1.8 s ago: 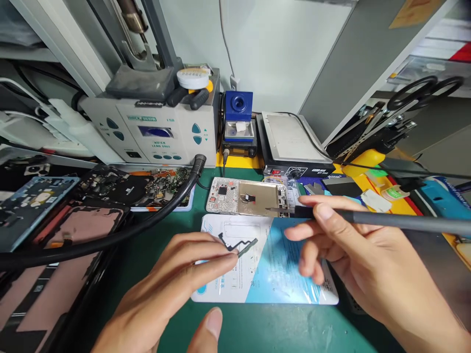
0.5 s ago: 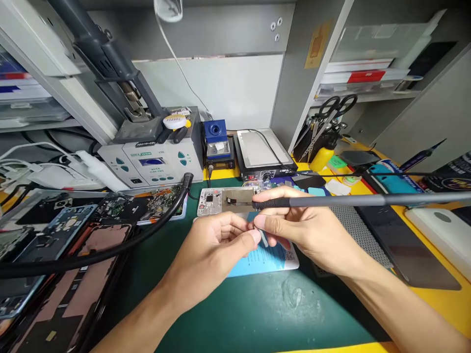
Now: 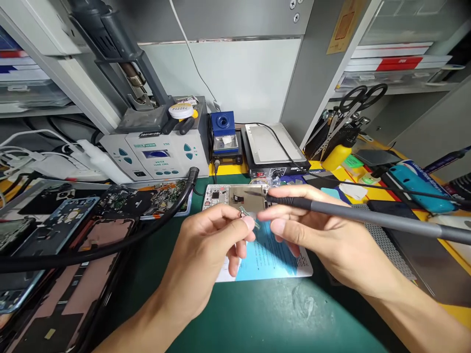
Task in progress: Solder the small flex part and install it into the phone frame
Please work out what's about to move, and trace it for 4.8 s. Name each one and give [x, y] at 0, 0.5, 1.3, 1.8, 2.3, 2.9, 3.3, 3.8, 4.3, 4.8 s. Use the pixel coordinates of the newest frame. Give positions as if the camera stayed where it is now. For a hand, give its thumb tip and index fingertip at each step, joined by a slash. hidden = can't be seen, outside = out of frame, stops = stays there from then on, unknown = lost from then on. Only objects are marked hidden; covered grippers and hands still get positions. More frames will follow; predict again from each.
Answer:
soldering iron with gray handle: [335, 210] [338, 217] [341, 212] [350, 206] [355, 205] [349, 207] [353, 189] [334, 198] stops
small black flex cable: [247, 215] [258, 225] [262, 228] [267, 226] [268, 226] [260, 226] [243, 202] [248, 207] stops
left hand: [257, 218]/[250, 239] [261, 228]/[260, 246] [255, 225]/[258, 239] [247, 234]/[260, 231] [250, 232]/[262, 233] [254, 218]/[252, 257] [237, 200]/[240, 232] [241, 205]/[246, 238] stops
right hand: [272, 224]/[270, 194] [268, 235]/[264, 207] [274, 235]/[265, 206] [283, 225]/[278, 190] [286, 227]/[280, 190] [286, 215]/[281, 187] [325, 191]/[302, 189] [296, 203]/[281, 203] [292, 204]/[278, 206] [290, 203]/[276, 204]

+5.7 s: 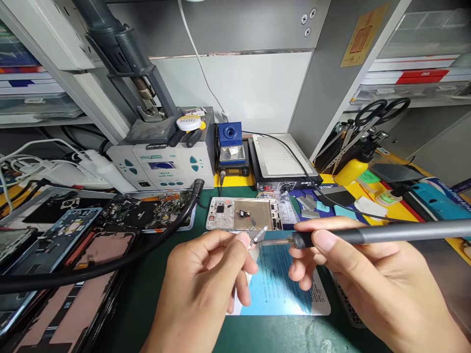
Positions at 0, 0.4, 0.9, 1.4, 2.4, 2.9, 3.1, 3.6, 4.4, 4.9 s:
soldering iron with gray handle: [361, 235] [361, 236] [362, 237] [387, 219] [312, 142] [234, 104] [228, 105] [232, 118] [228, 134] [228, 134]
small black flex cable: [258, 233] [259, 234] [259, 234] [243, 227] [230, 236] [237, 219] [238, 215] [247, 223] [249, 245] [243, 254]
left hand: [252, 232]/[252, 275] [253, 233]/[254, 274] [252, 232]/[253, 274] [245, 227]/[243, 260] [235, 219]/[240, 245] [243, 220]/[246, 242] [245, 221]/[247, 240] [251, 226]/[251, 245] [249, 241]/[241, 249] [245, 248]/[224, 264]
right hand: [312, 237]/[294, 230] [314, 240]/[294, 232] [314, 239]/[294, 230] [328, 214]/[310, 216] [313, 130]/[309, 139] [220, 118]/[227, 118] [219, 120]/[226, 118] [225, 132]/[231, 129] [289, 220]/[302, 225] [306, 220]/[306, 215]

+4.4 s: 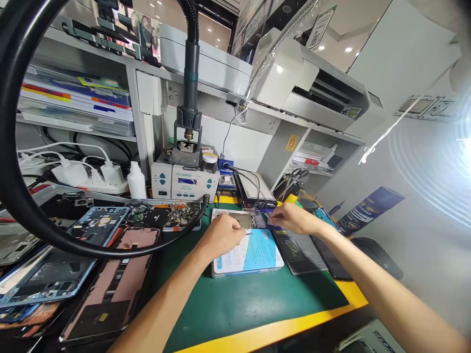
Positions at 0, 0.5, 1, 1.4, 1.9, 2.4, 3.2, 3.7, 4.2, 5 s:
small black flex cable: [247, 231] [244, 236] [242, 241] [242, 242] [236, 241] [233, 242] stops
small whitish pad: hidden hidden hidden hidden [260, 222] [241, 242] [242, 237] [240, 236] [235, 240] [235, 241]
left hand: [247, 229]/[240, 236] [244, 233]/[233, 243] [233, 243]/[227, 246] [233, 243]/[228, 247] [229, 243]/[227, 254] [226, 245]/[227, 253] [230, 249]/[229, 255] [222, 255]/[233, 245] [220, 248]/[227, 252] [221, 248]/[228, 250]
right hand: [264, 220]/[270, 223] [270, 224]/[270, 222] [268, 227]/[269, 226] [266, 225]/[267, 221] [263, 221]/[261, 228] [248, 247]/[244, 248] [246, 242]/[242, 243] [244, 242]/[240, 239] [242, 247]/[235, 240] [243, 248]/[234, 241]

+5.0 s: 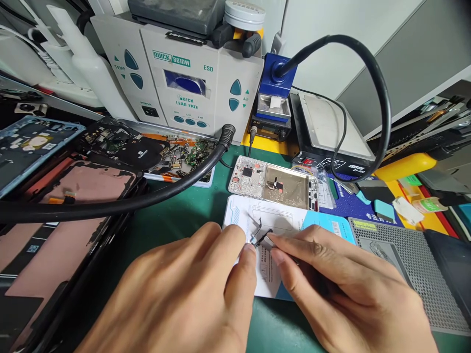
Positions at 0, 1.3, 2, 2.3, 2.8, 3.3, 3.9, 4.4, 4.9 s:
small black flex cable: [261, 237] [261, 238] [271, 237] [268, 237] [272, 237] [272, 235] [272, 221] [271, 214] [277, 222]
small whitish pad: [269, 239] [269, 240] [380, 195] [358, 230] hidden hidden hidden hidden hidden
left hand: [232, 251]/[250, 255] [239, 265]/[257, 251] [251, 256]/[245, 271] [256, 256]/[241, 258] [266, 244]/[253, 228] [270, 244]/[258, 226] [262, 254]/[257, 210] [254, 243]/[254, 209] [260, 254]/[261, 213]
right hand: [285, 261]/[267, 244] [290, 258]/[272, 246] [391, 203]/[368, 200] [370, 231]/[361, 234] unknown

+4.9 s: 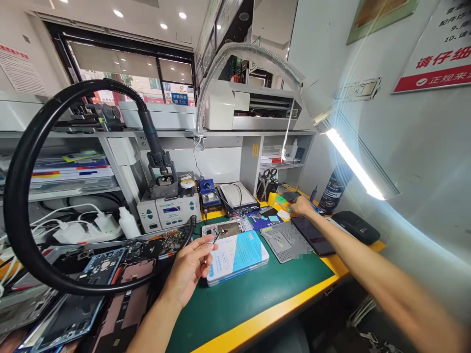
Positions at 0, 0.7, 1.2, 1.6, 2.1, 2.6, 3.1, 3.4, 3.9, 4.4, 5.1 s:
small black flex cable: [216, 236] [226, 248] [229, 254] stops
small bottle with green label: hidden [285, 208] [247, 242] [217, 254] [209, 257] [210, 259] [216, 254] [218, 256] [217, 259] [252, 228] [290, 205]
left hand: [213, 245]/[212, 238] [221, 253]/[225, 251] [227, 259]/[226, 250] [225, 253]/[223, 251] [222, 253]/[222, 249] [222, 256]/[223, 257] [222, 254]/[223, 254] [223, 257]/[223, 257] [223, 257]/[224, 253] [225, 256]/[224, 248] [222, 256]/[221, 252]
right hand: [287, 203]/[290, 201] [284, 204]/[285, 205] [247, 234]/[254, 240] [216, 244]/[229, 253] [216, 244]/[214, 246] [218, 247]/[216, 248] [221, 251]/[226, 255] [222, 252]/[231, 255] [220, 248]/[220, 247] [251, 217]/[254, 218] [288, 198]/[291, 195]

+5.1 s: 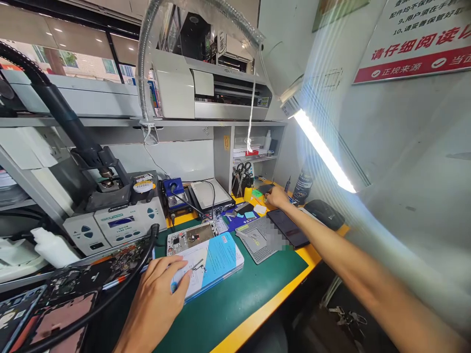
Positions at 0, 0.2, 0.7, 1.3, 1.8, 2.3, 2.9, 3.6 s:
small black flex cable: [199, 265] [199, 265] [199, 264] [197, 245] [196, 248] [199, 246] [197, 250] [201, 252]
left hand: [188, 271]/[189, 265] [189, 270]/[192, 269] [190, 267]/[195, 272] [189, 242]/[190, 247] [187, 249]/[190, 255] [185, 252]/[194, 245] [189, 252]/[193, 244] [193, 257]/[200, 250]
right hand: [263, 192]/[266, 188] [262, 189]/[266, 186] [221, 222]/[222, 228] [200, 238]/[205, 243] [200, 241]/[204, 253] [203, 241]/[210, 250] [201, 249]/[207, 253] [207, 249]/[205, 251]

